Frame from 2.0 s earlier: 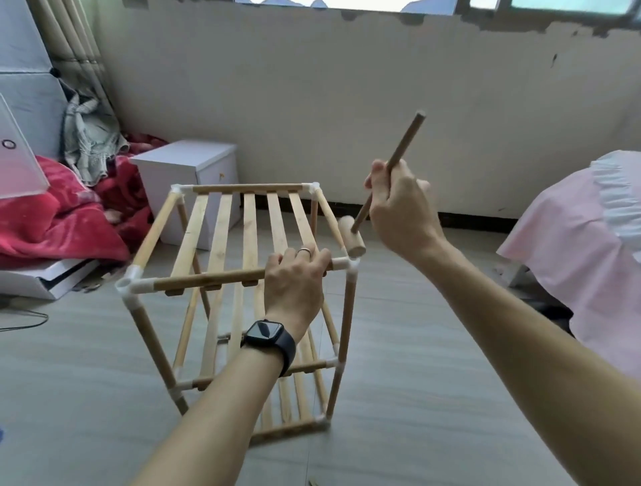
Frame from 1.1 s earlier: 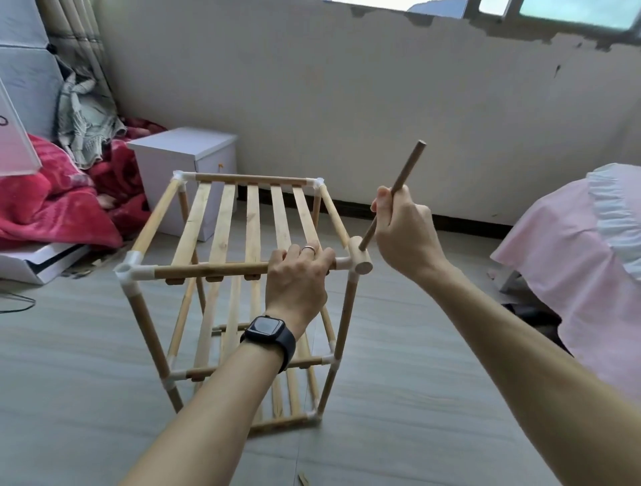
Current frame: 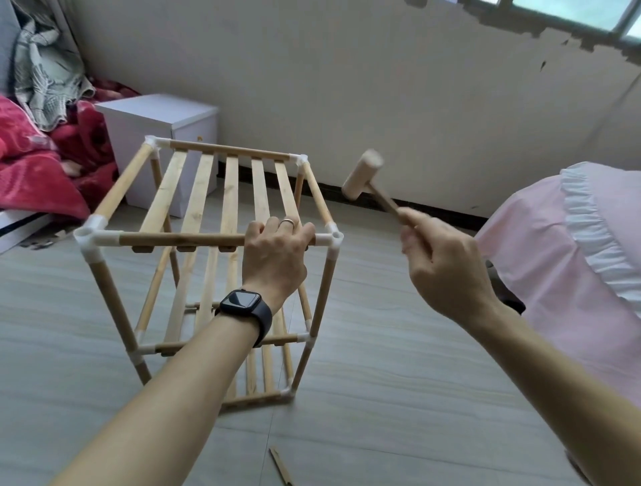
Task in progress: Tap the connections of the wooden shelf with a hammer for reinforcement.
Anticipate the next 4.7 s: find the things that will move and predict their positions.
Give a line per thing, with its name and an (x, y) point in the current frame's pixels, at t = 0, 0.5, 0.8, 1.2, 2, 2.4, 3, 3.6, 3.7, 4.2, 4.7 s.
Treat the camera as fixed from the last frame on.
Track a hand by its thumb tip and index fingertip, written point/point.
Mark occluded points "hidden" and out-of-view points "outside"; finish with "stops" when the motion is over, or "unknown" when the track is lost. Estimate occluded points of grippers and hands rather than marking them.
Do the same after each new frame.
wooden slatted shelf: (220, 266) (220, 268) (226, 271) (263, 274) (258, 269) (258, 268) (256, 272) (254, 271) (254, 273) (254, 272) (265, 277)
small wooden mallet: (383, 198) (388, 198) (383, 220) (403, 213) (402, 188) (444, 151) (421, 256) (422, 190) (400, 242) (401, 240) (428, 249)
left hand: (299, 236)/(301, 230) (300, 244)/(303, 236) (329, 240)/(305, 252) (224, 204)/(206, 229) (323, 239)/(311, 245) (320, 239)/(309, 244) (323, 241)/(310, 245) (322, 243)/(310, 249) (323, 242)/(311, 248) (322, 242)/(310, 246) (324, 237)/(310, 252)
right hand: (406, 227)/(396, 207) (408, 232)/(400, 209) (399, 247)/(389, 224) (384, 215)/(380, 206) (404, 162)/(399, 180) (451, 137)/(438, 145) (412, 242)/(402, 253) (445, 227)/(440, 210) (424, 257)/(415, 253) (421, 256)/(411, 264) (428, 270)/(411, 277)

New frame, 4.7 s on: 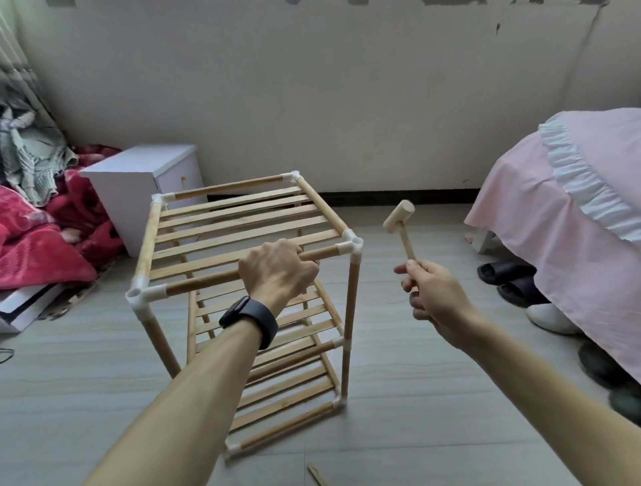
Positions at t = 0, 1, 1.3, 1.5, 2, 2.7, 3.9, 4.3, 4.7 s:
wooden slatted shelf: (255, 303) (343, 311) (344, 321) (347, 322) (342, 333) (339, 328) (348, 329) stops
small wooden mallet: (406, 240) (349, 284) (338, 307) (335, 311) (323, 316) (251, 355) (381, 315) (392, 294) (376, 289)
left hand: (304, 251)/(294, 268) (242, 338)/(255, 365) (252, 361)/(254, 378) (252, 381)/(244, 383) (233, 383)/(232, 371) (244, 371)/(245, 378) (326, 368)/(319, 357) (315, 358)/(309, 364) (315, 356)/(308, 364)
right hand: (410, 260)/(396, 271) (360, 305)/(361, 310) (353, 327)/(354, 334) (350, 332)/(352, 338) (338, 335)/(338, 342) (272, 363)/(282, 375) (388, 356)/(384, 328) (400, 266)/(393, 280) (383, 274)/(374, 283)

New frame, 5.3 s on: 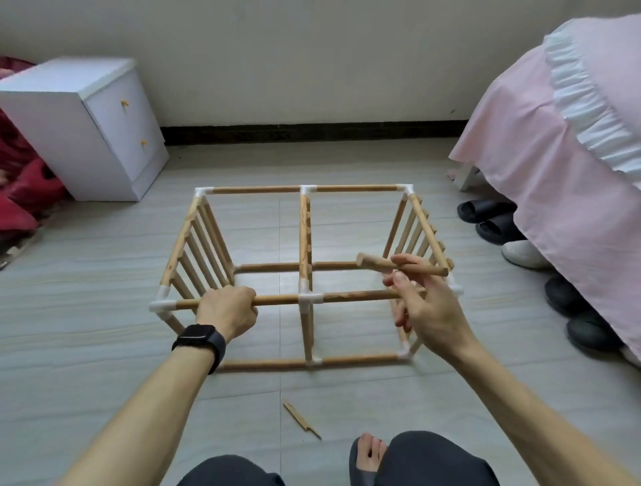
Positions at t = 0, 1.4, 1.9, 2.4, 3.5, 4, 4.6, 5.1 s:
wooden slatted shelf: (306, 273) (304, 274) (299, 286) (298, 285) (293, 290) (290, 290) (290, 284) (275, 274)
small wooden mallet: (396, 267) (499, 287) (465, 252) (445, 227) (332, 164) (320, 195) (299, 190) (213, 144)
left hand: (252, 300)/(248, 303) (365, 317)/(365, 293) (353, 265)/(342, 250) (303, 277)/(300, 245) (289, 245)/(295, 263) (290, 246)/(294, 263) (247, 237)/(240, 234) (158, 259)/(158, 250)
right hand: (392, 276)/(389, 262) (522, 327)/(505, 329) (481, 280)/(469, 280) (464, 239)/(462, 252) (347, 187)/(341, 194) (338, 204)/(335, 216) (311, 208)/(310, 215) (229, 168)/(232, 178)

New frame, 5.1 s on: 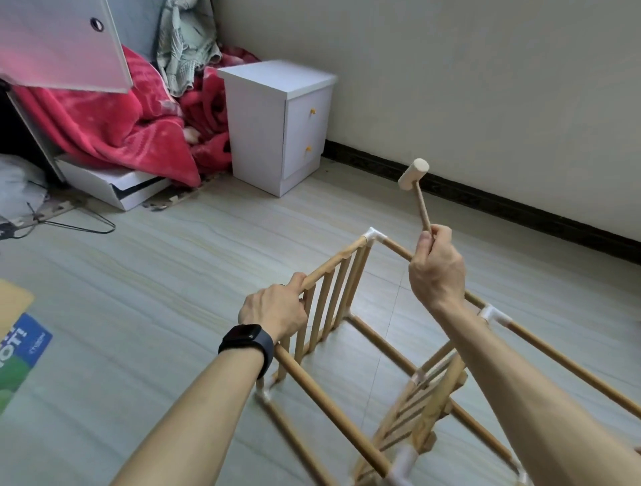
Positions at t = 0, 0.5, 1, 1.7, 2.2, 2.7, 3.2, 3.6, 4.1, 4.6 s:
wooden slatted shelf: (421, 386) (421, 385) (440, 418) (491, 448) (479, 342) (482, 383) (465, 404) stops
small wooden mallet: (420, 198) (404, 200) (469, 359) outside (544, 392) (558, 391) outside (511, 468) outside outside
left hand: (298, 292)/(301, 280) (291, 295)/(298, 284) (345, 373)/(337, 345) (514, 335)/(467, 325) (491, 335)/(496, 297) (455, 375)/(419, 400) (395, 401)/(380, 388) (394, 398)/(381, 385) (394, 397)/(379, 387) (397, 401)/(384, 384)
right hand: (425, 232)/(419, 242) (408, 234)/(404, 247) (496, 409)/(481, 428) outside (565, 451)/(545, 460) (572, 457)/(556, 459) outside outside outside outside

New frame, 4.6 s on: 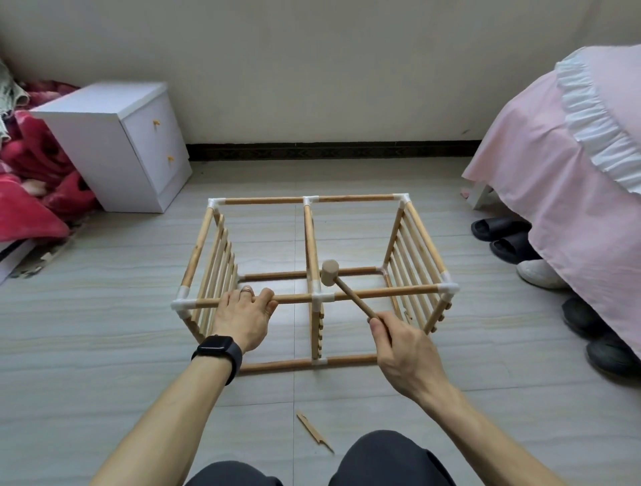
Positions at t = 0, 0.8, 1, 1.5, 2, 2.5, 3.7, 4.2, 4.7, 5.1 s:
wooden slatted shelf: (314, 281) (315, 279) (313, 279) (313, 281) (303, 277) (299, 275) (296, 288) stops
small wooden mallet: (347, 290) (471, 284) (468, 291) (384, 286) (227, 274) (190, 293) (177, 219) (184, 236) (203, 223) (302, 207)
left hand: (273, 297)/(268, 295) (322, 311)/(324, 287) (319, 310)/(324, 288) (276, 294)/(282, 255) (183, 312)/(186, 314) (183, 315)/(187, 316) (193, 292)/(176, 272) (191, 293)/(175, 269) (181, 284)/(173, 270) (252, 250)/(236, 238)
right hand: (373, 318)/(370, 329) (500, 319)/(489, 324) (494, 323)/(486, 331) (409, 316)/(405, 328) (259, 292)/(257, 303) (216, 302)/(226, 311) (204, 230)/(211, 243) (209, 242)/(218, 249) (226, 235)/(234, 248) (318, 214)/(316, 212)

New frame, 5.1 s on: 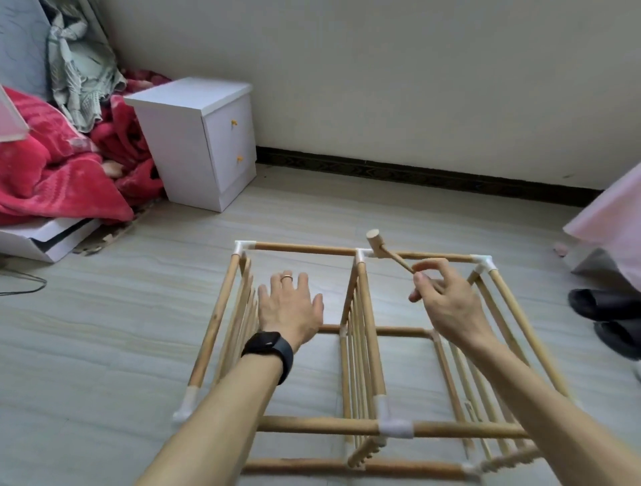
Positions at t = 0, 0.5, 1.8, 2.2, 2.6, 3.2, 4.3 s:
wooden slatted shelf: (363, 356) (366, 350) (364, 353) (365, 352) (365, 350) (368, 351) (540, 389)
small wooden mallet: (395, 257) (390, 198) (527, 275) (509, 264) (533, 240) (533, 289) (535, 70)
left hand: (320, 294)/(302, 274) (368, 313)/(359, 293) (367, 309)/(361, 298) (369, 309)/(362, 299) (369, 310)/(362, 298) (364, 309)/(359, 298) (565, 207)/(523, 233)
right hand: (416, 271)/(412, 267) (410, 179)/(401, 189) (561, 295)/(552, 307) (537, 277)/(531, 287) (555, 273)/(546, 276) (552, 315)/(534, 325) (549, 118)/(513, 138)

